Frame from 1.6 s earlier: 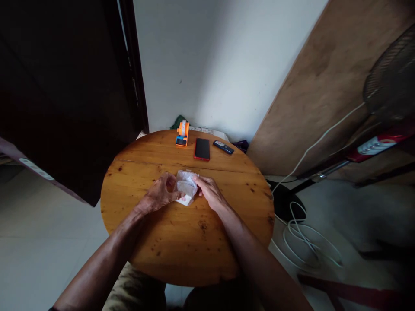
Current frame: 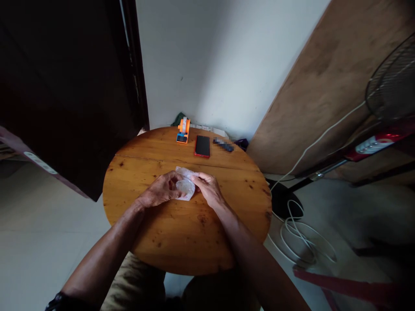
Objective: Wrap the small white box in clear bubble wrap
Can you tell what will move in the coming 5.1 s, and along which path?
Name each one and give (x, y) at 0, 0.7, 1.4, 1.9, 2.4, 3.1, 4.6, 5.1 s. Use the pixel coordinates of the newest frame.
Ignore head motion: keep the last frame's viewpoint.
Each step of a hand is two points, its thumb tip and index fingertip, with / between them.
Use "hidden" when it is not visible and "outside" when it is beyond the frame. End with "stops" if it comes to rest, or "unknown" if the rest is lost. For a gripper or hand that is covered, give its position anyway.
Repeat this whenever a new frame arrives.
small white box with clear bubble wrap: (185, 184) (183, 184) (183, 189) (183, 189) (182, 189) (182, 188) (180, 191) (178, 191)
left hand: (186, 194)/(182, 184) (185, 187)/(179, 177) (186, 184)/(177, 165) (186, 184)/(179, 165) (185, 183)/(179, 164) (186, 182)/(179, 165) (184, 183)/(179, 172) (184, 182)/(180, 175)
right hand: (189, 176)/(189, 181) (186, 186)/(185, 180) (188, 184)/(188, 183) (189, 180)/(187, 181) (183, 171)/(184, 176) (182, 170)/(187, 174) (185, 181)/(181, 185) (183, 183)/(181, 189)

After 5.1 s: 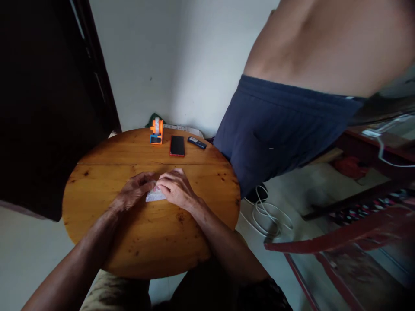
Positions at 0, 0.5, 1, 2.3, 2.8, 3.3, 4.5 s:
right hand: (160, 184)/(159, 190) (164, 187)/(159, 191) (160, 192)/(159, 194) (161, 186)/(159, 190) (167, 182)/(163, 181) (165, 189)/(158, 184) (158, 185)/(157, 190)

